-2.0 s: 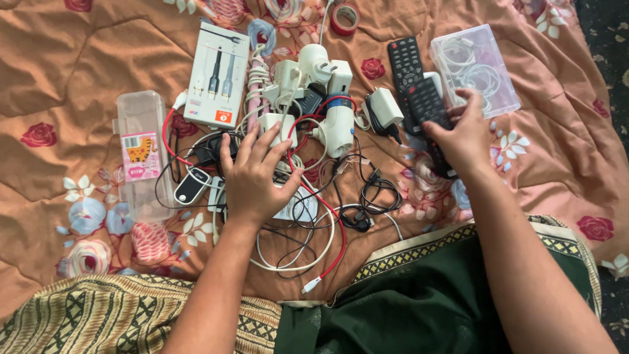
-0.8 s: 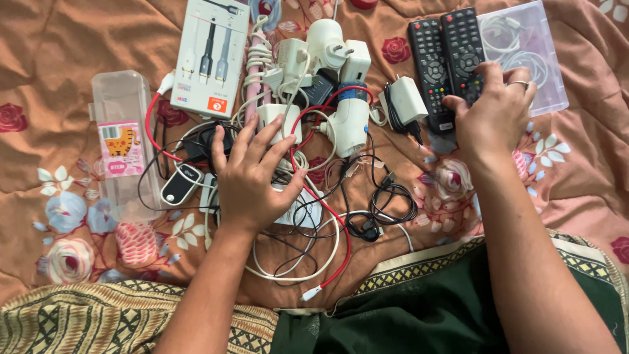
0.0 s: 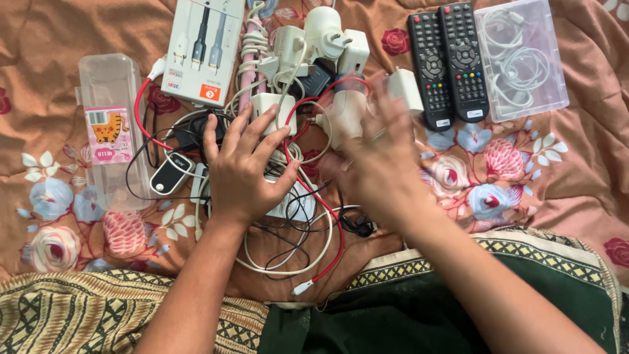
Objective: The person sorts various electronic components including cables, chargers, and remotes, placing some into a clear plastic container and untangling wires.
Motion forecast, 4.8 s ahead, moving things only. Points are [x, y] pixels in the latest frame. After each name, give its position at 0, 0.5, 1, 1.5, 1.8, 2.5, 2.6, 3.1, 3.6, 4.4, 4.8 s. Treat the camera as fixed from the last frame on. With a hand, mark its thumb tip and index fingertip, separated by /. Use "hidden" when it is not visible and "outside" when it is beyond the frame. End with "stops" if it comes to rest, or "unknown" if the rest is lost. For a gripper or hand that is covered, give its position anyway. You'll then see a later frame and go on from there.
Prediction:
black charger with thin cord: [195, 133] [195, 133] [195, 133] [195, 133] [195, 133] [202, 142] [203, 151] [272, 166] [296, 189] [283, 147] [287, 156]
white cable: [293, 272] [293, 272] [293, 272] [293, 272] [293, 272] [292, 276] [295, 286] [311, 306] [297, 214] [406, 134] [400, 222]
left hand: [295, 161]/[285, 130] [296, 162]/[284, 130] [298, 160]/[286, 128] [288, 152]/[286, 127] [305, 200]/[298, 168] [279, 209]/[272, 203] [287, 208]/[276, 205] [249, 201]/[252, 193] [283, 188]/[284, 161] [258, 165]/[253, 158] [257, 166]/[257, 159]
right hand: [326, 170]/[327, 115] [298, 195]/[294, 147] [291, 204]/[306, 143] [316, 217]/[303, 182] [318, 214]/[301, 178] [305, 206]/[306, 199] [307, 203]/[310, 192] [384, 178]/[372, 157] [300, 223]/[295, 189] [442, 131]/[437, 117] [318, 207]/[322, 190]

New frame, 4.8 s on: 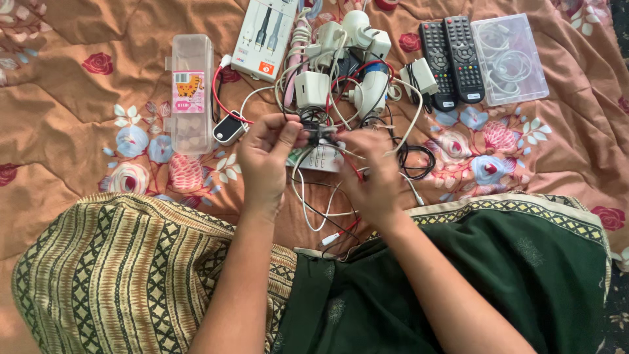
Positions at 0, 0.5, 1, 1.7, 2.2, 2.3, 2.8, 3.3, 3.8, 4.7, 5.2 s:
black charger with thin cord: [314, 126] [315, 132] [303, 132] stops
black USB cable: [329, 138] [335, 145] [411, 121] [382, 123] stops
left hand: [293, 123]/[293, 120] [305, 130]/[305, 130] [218, 116]/[227, 117] [275, 122]/[283, 119] [248, 121]/[267, 101] [214, 112]/[217, 89] [237, 106]/[247, 109] [425, 188]/[431, 210] [196, 106]/[201, 97] [216, 100]/[235, 110] [358, 150]/[363, 164]
right hand: [340, 158]/[345, 137] [334, 155]/[337, 138] [458, 109]/[452, 98] [373, 126]/[393, 92] [332, 161]/[329, 155] [333, 160]/[335, 156] [338, 186]/[342, 181] [480, 103]/[460, 110] [313, 194]/[316, 186] [324, 179]/[328, 177] [371, 152]/[375, 149]

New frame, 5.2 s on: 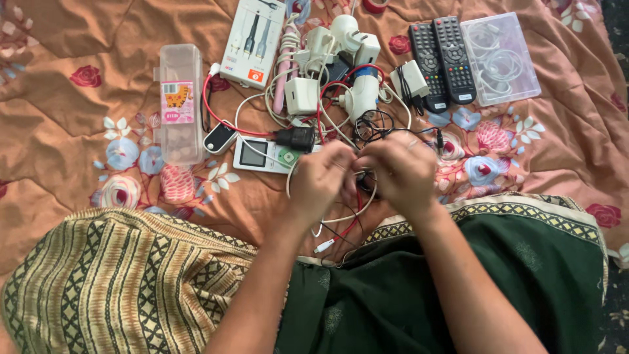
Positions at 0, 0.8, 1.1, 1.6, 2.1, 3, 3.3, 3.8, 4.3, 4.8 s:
black charger with thin cord: [297, 139] [299, 138] [296, 143] [324, 143] [311, 147] [316, 150] [313, 146] [320, 140] [324, 141] [325, 138]
left hand: [352, 153]/[357, 167] [214, 100]/[221, 91] [349, 153]/[356, 171] [366, 164]/[343, 165] [159, 110]/[188, 95] [151, 105]/[181, 129] [39, 130]/[79, 150] [220, 106]/[236, 121] [274, 114]/[296, 118] [337, 143]/[339, 151]
right hand: [365, 155]/[368, 151] [305, 201]/[304, 191] [373, 143]/[368, 140] [385, 135]/[386, 135] [316, 195]/[314, 183] [339, 163]/[345, 158] [373, 139]/[372, 133] [383, 129]/[384, 105] [314, 188]/[310, 187] [371, 161]/[362, 155]

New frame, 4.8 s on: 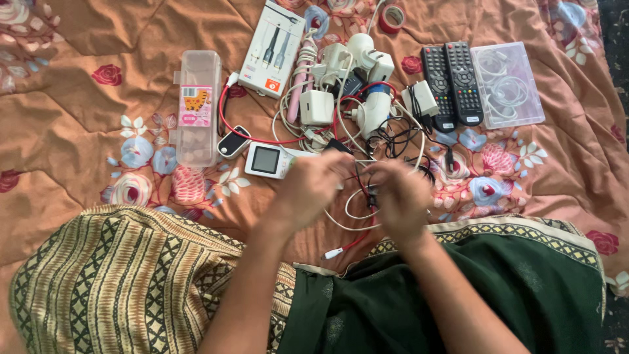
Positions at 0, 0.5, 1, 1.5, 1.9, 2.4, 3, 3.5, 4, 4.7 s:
black charger with thin cord: [337, 150] [330, 156] [329, 150] [340, 156] [329, 166] [361, 182] [325, 191] [325, 181] [345, 175] [348, 177]
left hand: [350, 157]/[349, 164] [205, 113]/[225, 110] [377, 150]/[379, 164] [292, 118]/[303, 137] [304, 127]/[310, 134] [346, 134]/[347, 175] [262, 122]/[276, 142] [290, 127]/[302, 129] [336, 141]/[338, 150] [318, 141]/[328, 152]
right hand: [382, 176]/[373, 170] [306, 206]/[307, 195] [380, 166]/[377, 163] [352, 174]/[353, 173] [328, 193]/[326, 186] [367, 160]/[360, 168] [316, 200]/[318, 176] [321, 192]/[324, 167] [343, 179]/[349, 158] [347, 175]/[361, 154]

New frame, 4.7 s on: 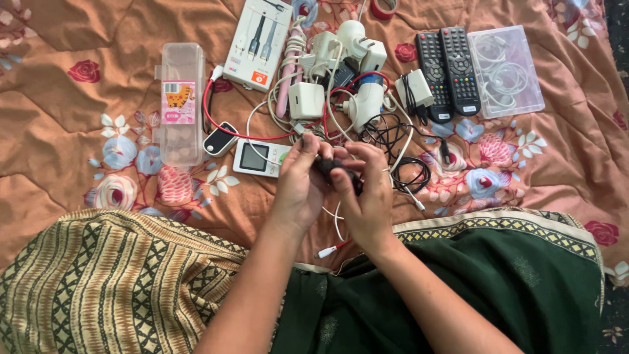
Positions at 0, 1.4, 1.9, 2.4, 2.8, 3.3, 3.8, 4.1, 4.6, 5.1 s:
black charger with thin cord: [339, 173] [343, 172] [326, 171] [315, 174] [306, 169] [336, 176] [322, 153] [327, 154] [350, 179] [354, 197]
left hand: [307, 136]/[318, 147] [301, 138]/[354, 162] [311, 136]/[337, 159] [302, 134]/[326, 164] [296, 126]/[303, 128] [336, 166]/[332, 131] [322, 151]/[303, 124] [321, 143]/[327, 129] [354, 173]/[354, 156] [361, 194]/[355, 177]
right hand: [337, 171]/[351, 148] [344, 170]/[348, 154] [369, 149]/[340, 138] [338, 167]/[333, 161] [342, 165]/[338, 160] [412, 129]/[400, 127] [363, 146]/[376, 122] [344, 162]/[344, 157] [368, 149]/[362, 140] [399, 131]/[396, 125]

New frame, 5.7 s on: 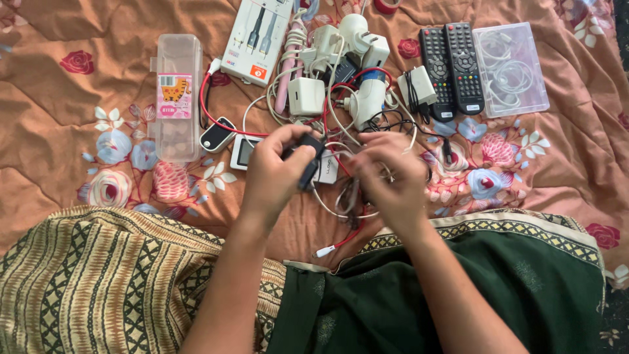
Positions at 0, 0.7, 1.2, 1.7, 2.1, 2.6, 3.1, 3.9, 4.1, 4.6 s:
black charger with thin cord: [308, 159] [151, 134] [325, 138] [342, 176] [344, 195] [326, 147] [281, 132] [346, 197] [358, 187] [283, 140]
left hand: [307, 144]/[314, 134] [130, 130]/[133, 124] [321, 129]/[318, 102] [348, 157]/[347, 148] [355, 178]/[339, 172] [326, 140]/[317, 131] [254, 123]/[258, 119] [355, 172]/[354, 181] [365, 178]/[356, 191] [275, 121]/[281, 134]
right hand: [355, 161]/[359, 158] [488, 134]/[483, 127] [356, 157]/[350, 132] [358, 174]/[355, 166] [373, 155]/[377, 145] [346, 172]/[341, 165] [323, 188]/[324, 181] [370, 152]/[381, 145] [377, 145]/[390, 146] [330, 177]/[347, 180]

